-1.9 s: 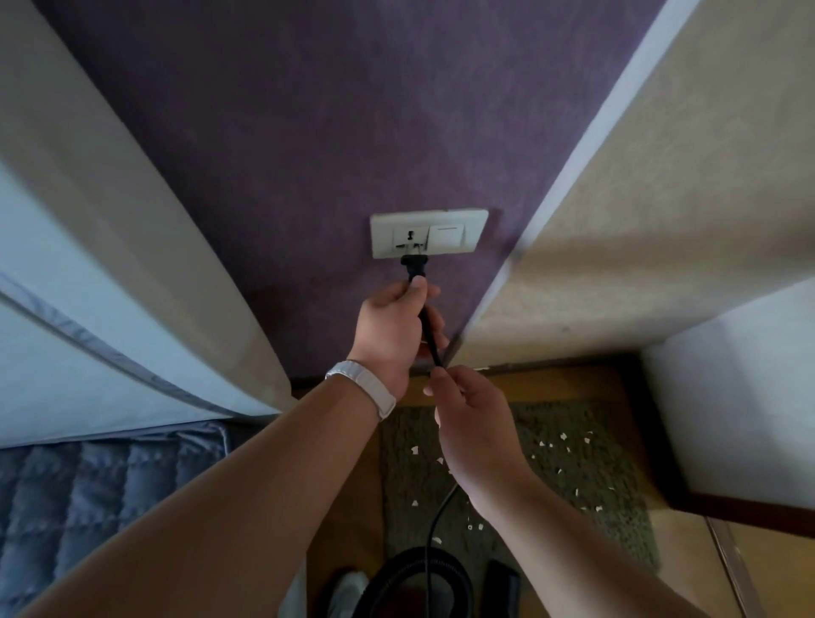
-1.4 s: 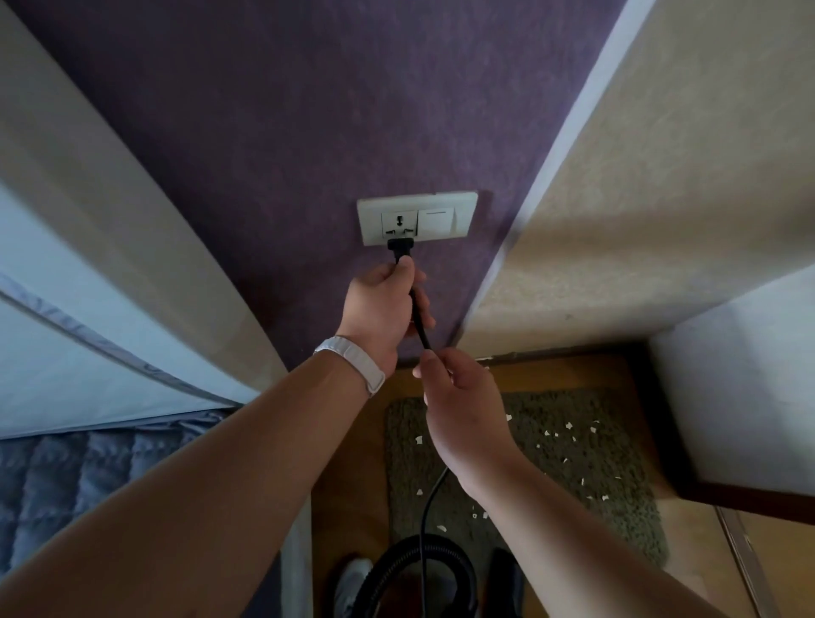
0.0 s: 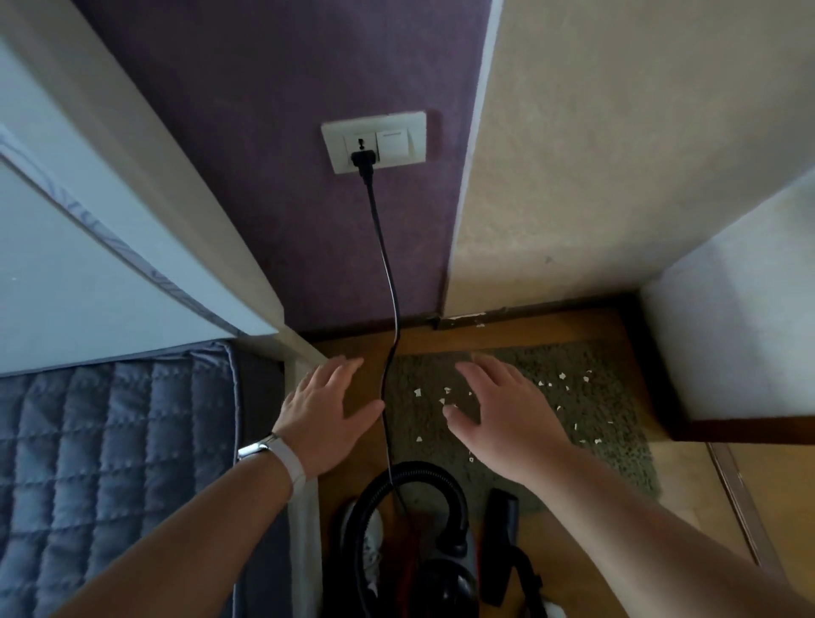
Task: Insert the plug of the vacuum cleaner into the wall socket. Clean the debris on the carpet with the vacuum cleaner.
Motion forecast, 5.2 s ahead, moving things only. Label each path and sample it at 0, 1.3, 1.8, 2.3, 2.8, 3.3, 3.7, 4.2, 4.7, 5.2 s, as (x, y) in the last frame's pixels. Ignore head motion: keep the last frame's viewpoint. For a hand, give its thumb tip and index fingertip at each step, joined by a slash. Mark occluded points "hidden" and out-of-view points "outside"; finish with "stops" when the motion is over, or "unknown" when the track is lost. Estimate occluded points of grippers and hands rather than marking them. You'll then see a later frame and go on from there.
black power cord with plug: (379, 236) (379, 236) (379, 236) (379, 236) (338, 497) (303, 576) (304, 570) (343, 473) stops
red vacuum cleaner with black hose and nozzle: (430, 554) (430, 554) (430, 554) (430, 554) (403, 552) (400, 549) (406, 543) (399, 553) (400, 554) (406, 525)
left hand: (381, 397)/(360, 353) outside outside outside outside outside outside outside outside outside
right hand: (441, 399)/(455, 353) outside outside outside outside outside outside outside outside outside/(509, 602)

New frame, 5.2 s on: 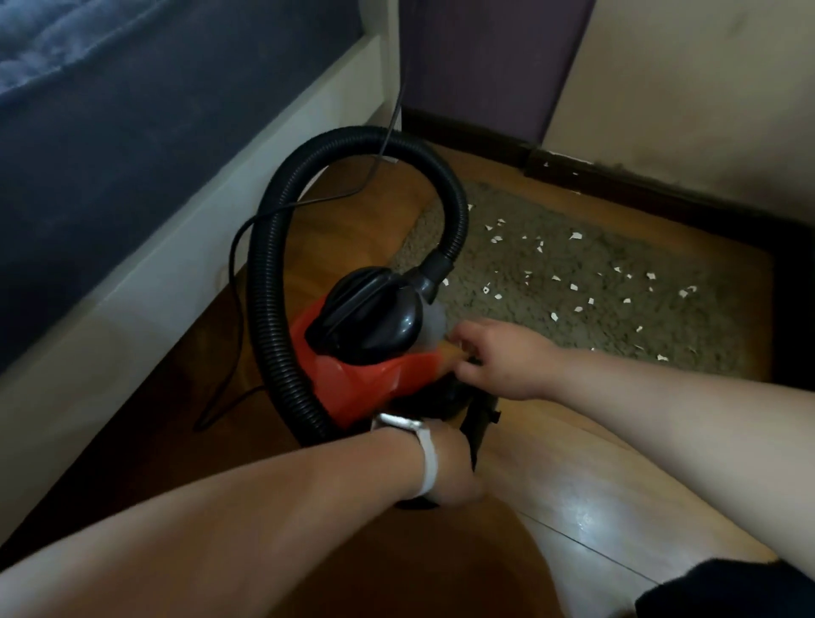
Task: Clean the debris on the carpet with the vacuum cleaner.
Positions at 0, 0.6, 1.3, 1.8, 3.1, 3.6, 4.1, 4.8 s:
red vacuum cleaner with black hose and nozzle: (369, 357) (499, 342) (576, 273) (574, 232) (463, 221) (464, 233) (499, 207) (456, 205)
left hand: (486, 484)/(444, 482) (522, 412)/(507, 402) (611, 357)/(570, 335) (595, 388)/(560, 391) (449, 266)/(413, 173) (437, 277)/(434, 192) (434, 275)/(425, 195) (285, 393)/(284, 344)
right hand: (452, 368)/(452, 345) (509, 358)/(525, 351) (582, 289)/(601, 286) (560, 287)/(583, 280) (532, 308)/(524, 271) (522, 316)/(537, 305) (547, 290)/(564, 288) (496, 291)/(513, 288)

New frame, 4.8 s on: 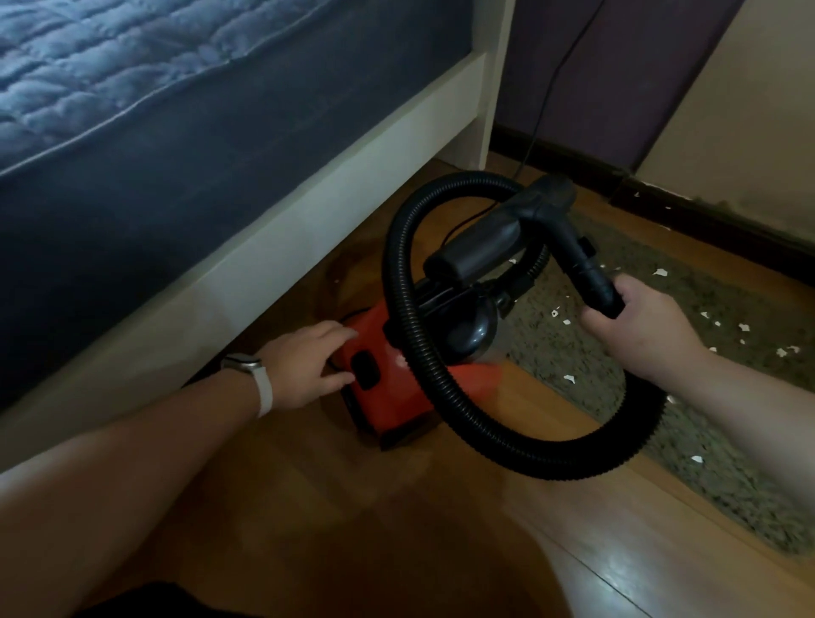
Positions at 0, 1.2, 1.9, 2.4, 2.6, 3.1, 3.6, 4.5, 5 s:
red vacuum cleaner with black hose and nozzle: (541, 223) (609, 221) (627, 231) (733, 237) (814, 233) outside (653, 245) (527, 224) (602, 206)
left hand: (356, 376)/(360, 330) (376, 370)/(398, 300) (378, 365)/(382, 315) (523, 386)/(485, 350) (598, 386)/(539, 337) (662, 392)/(625, 352) (573, 347)/(554, 321) (463, 338)/(463, 324) (552, 334)/(546, 317)
right hand: (582, 313)/(602, 312) (633, 314)/(645, 317) (650, 329)/(670, 337) (738, 333)/(763, 344) (805, 334)/outside outside (693, 315)/(707, 307) (563, 281)/(577, 277) (639, 263)/(650, 259)

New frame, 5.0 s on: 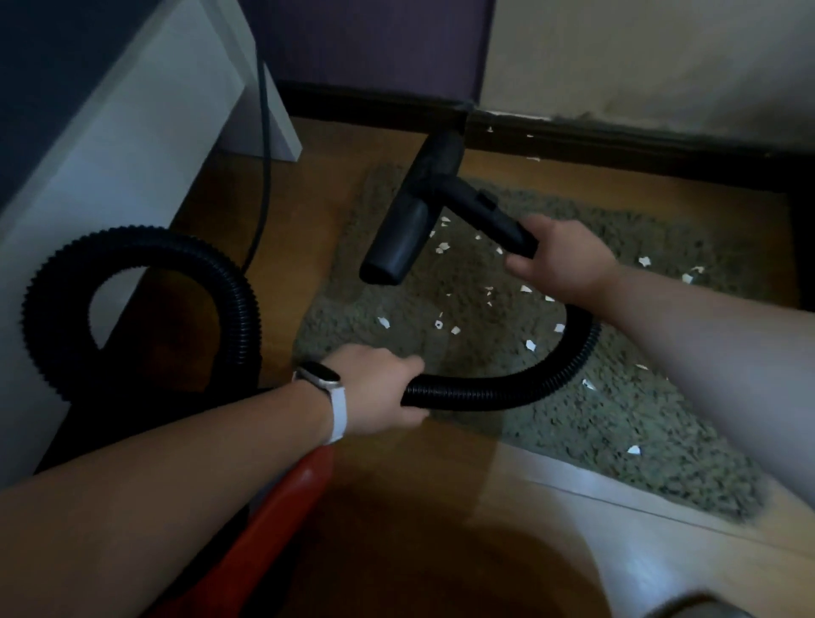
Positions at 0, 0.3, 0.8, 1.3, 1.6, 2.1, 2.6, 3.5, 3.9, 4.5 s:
red vacuum cleaner with black hose and nozzle: (433, 198) (436, 193) (403, 225) (394, 219) (404, 196) (410, 199) (468, 217) (464, 230) (466, 208) (380, 299)
left hand: (428, 406)/(412, 385) (434, 387)/(410, 367) (433, 381)/(405, 361) (446, 356)/(409, 348) (438, 344)/(408, 340) (445, 329)/(416, 324) (463, 347)/(435, 336) (475, 362)/(441, 349) (470, 362)/(437, 349) (455, 388)/(420, 375)
right hand: (507, 256)/(519, 244) (506, 245)/(513, 230) (471, 261)/(472, 243) (456, 243)/(468, 234) (454, 225)/(468, 216) (465, 226)/(477, 218) (526, 260)/(538, 257) (525, 269)/(538, 265) (522, 252)/(535, 250) (446, 303)/(459, 289)

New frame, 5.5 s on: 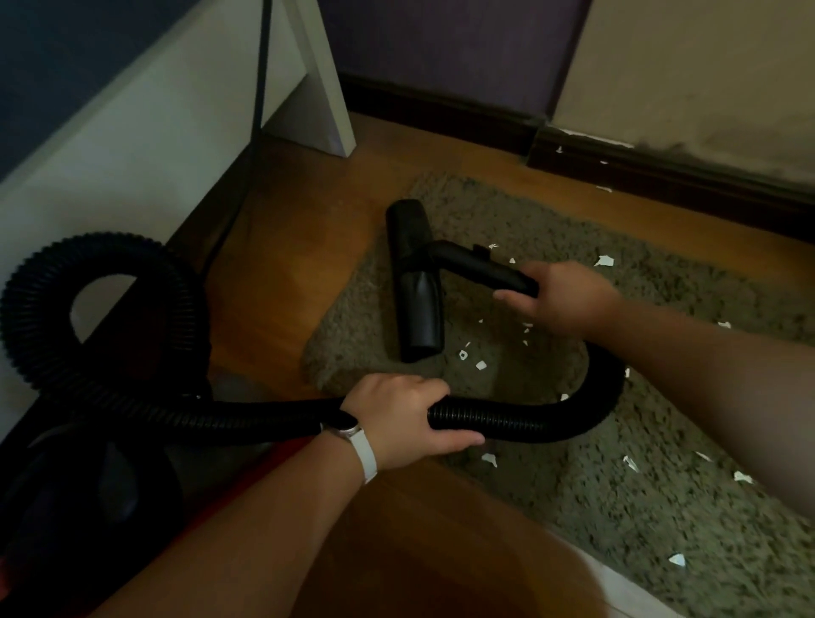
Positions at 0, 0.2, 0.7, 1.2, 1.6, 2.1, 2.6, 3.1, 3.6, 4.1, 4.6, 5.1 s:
red vacuum cleaner with black hose and nozzle: (429, 261) (406, 274) (474, 246) (411, 261) (426, 259) (452, 249) (469, 240) (567, 246) (505, 255) (543, 239) (517, 244) (509, 239)
left hand: (479, 433)/(444, 403) (477, 434)/(440, 405) (474, 419)/(438, 391) (467, 435)/(435, 402) (466, 414)/(428, 392) (471, 410)/(437, 383) (474, 403)/(437, 382) (538, 382)/(499, 356) (536, 393)/(498, 367) (537, 396)/(503, 366) (521, 401)/(485, 374) (516, 403)/(479, 376)
right hand: (496, 293)/(515, 288) (468, 295)/(488, 283) (536, 285)/(553, 282) (472, 291)/(490, 283) (492, 291)/(507, 282) (515, 285)/(529, 277) (529, 280)/(547, 281) (622, 299)/(635, 296) (564, 294)/(581, 291) (597, 290)/(610, 292) (575, 289)/(587, 288) (562, 281)/(578, 280)

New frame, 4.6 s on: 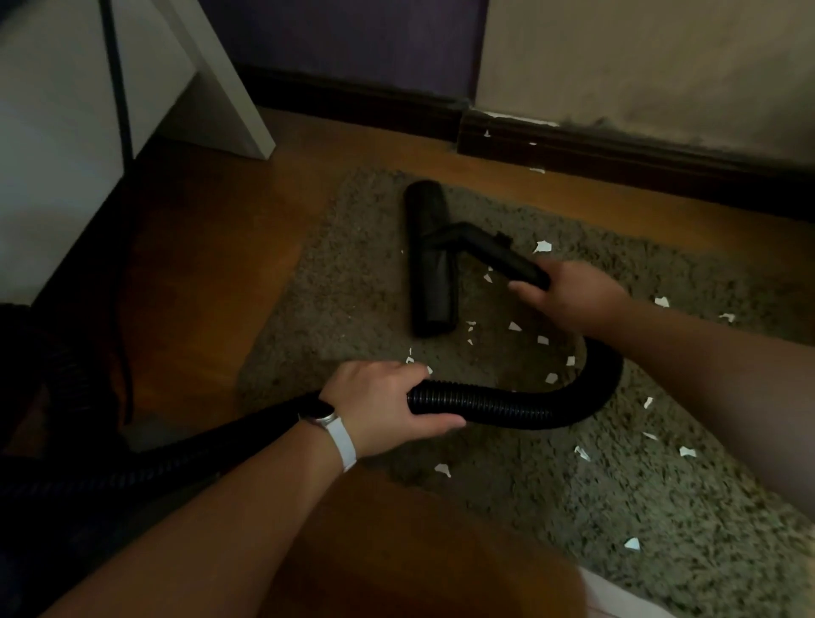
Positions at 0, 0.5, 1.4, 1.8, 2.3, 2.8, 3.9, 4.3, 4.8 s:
red vacuum cleaner with black hose and nozzle: (444, 243) (435, 239) (454, 237) (426, 239) (433, 240) (431, 241) (487, 247) (413, 246) (449, 273)
left hand: (459, 414)/(425, 386) (454, 417)/(419, 389) (443, 422)/(411, 391) (442, 411)/(407, 386) (442, 410)/(412, 378) (437, 418)/(406, 389) (474, 419)/(442, 384) (442, 424)/(411, 392) (466, 454)/(430, 412)
right hand: (511, 283)/(525, 279) (496, 276)/(515, 272) (519, 297)/(535, 303) (495, 283)/(518, 286) (500, 285)/(524, 286) (500, 295)/(523, 295) (555, 305)/(575, 306) (484, 285)/(505, 280) (523, 321)/(544, 318)

